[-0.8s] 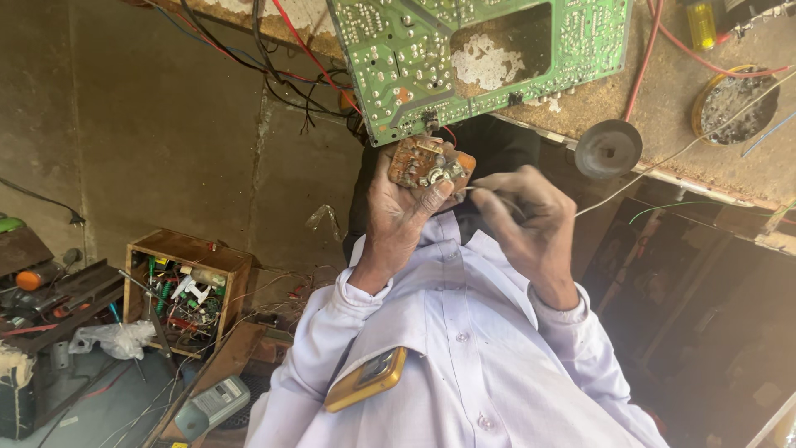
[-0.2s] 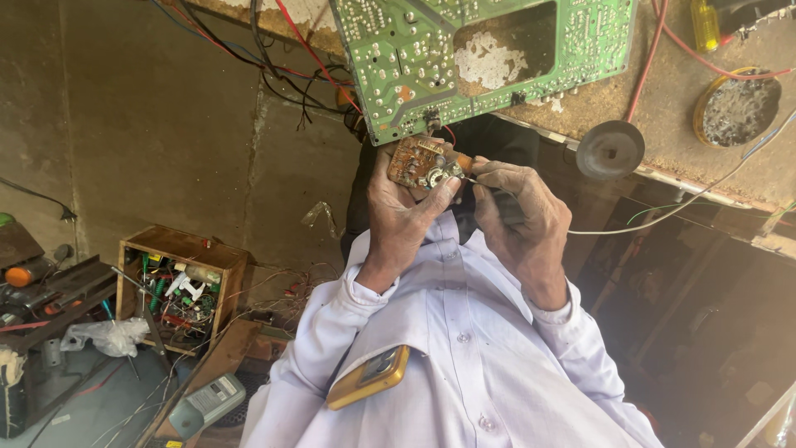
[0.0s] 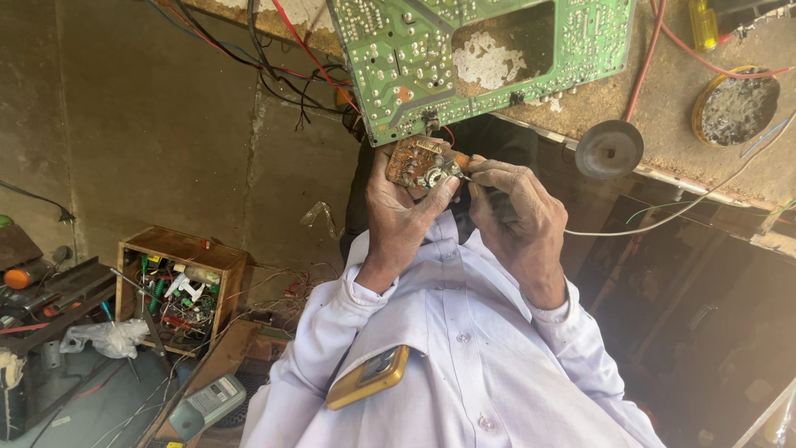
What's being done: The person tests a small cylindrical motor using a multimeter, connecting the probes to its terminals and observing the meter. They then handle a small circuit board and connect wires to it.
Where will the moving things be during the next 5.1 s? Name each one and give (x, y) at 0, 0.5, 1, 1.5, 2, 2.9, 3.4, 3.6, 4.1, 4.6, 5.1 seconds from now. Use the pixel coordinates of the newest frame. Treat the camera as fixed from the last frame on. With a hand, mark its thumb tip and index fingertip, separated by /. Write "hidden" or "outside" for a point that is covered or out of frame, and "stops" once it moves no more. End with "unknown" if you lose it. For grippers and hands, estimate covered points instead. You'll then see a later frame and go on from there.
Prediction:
white wire: (690, 205) (689, 210) (701, 206) (699, 235) (698, 240) (687, 203) (655, 199) (676, 167) (788, 152) outside outside
thin red wire: (696, 57) (696, 57) (696, 57) (696, 57) (696, 57) (696, 57) (696, 57) (696, 57) (696, 57) (696, 57) (677, 68)
left hand: (454, 183)/(429, 138) (450, 182)/(426, 140) (451, 183)/(427, 141) (451, 178)/(426, 140) (451, 176)/(424, 139) (450, 180)/(425, 142) (447, 181)/(432, 140) (446, 183)/(431, 145) (439, 183)/(427, 154) stops
right hand: (471, 183)/(479, 175) (467, 184)/(474, 175) (467, 184)/(474, 175) (466, 193)/(472, 176) (474, 197)/(461, 168) (467, 187)/(466, 171) (473, 177)/(480, 171) (491, 179)/(494, 174) (543, 185)/(556, 176) (602, 180)/(648, 154) (727, 96)/(747, 82)

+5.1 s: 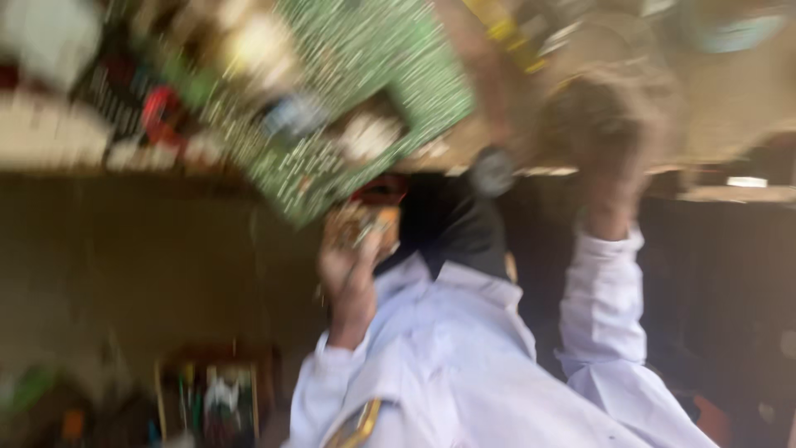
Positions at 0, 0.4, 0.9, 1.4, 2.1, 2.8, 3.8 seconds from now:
white wire: (631, 133) (580, 162) stops
thin red wire: (499, 93) (468, 113) (440, 104) (437, 103) (435, 105) (435, 103) (441, 97)
left hand: (375, 234)/(360, 212) (378, 229)/(362, 207) (381, 227)/(365, 209) (384, 225)/(362, 206) (381, 222)/(359, 205) (385, 222)/(361, 207) (389, 223)/(362, 198)
right hand: (578, 91)/(585, 76) (512, 169)/(526, 159) (409, 226)/(391, 217) (405, 227)/(384, 215) (398, 228)/(385, 220) (396, 227)/(383, 216) (409, 225)/(403, 219)

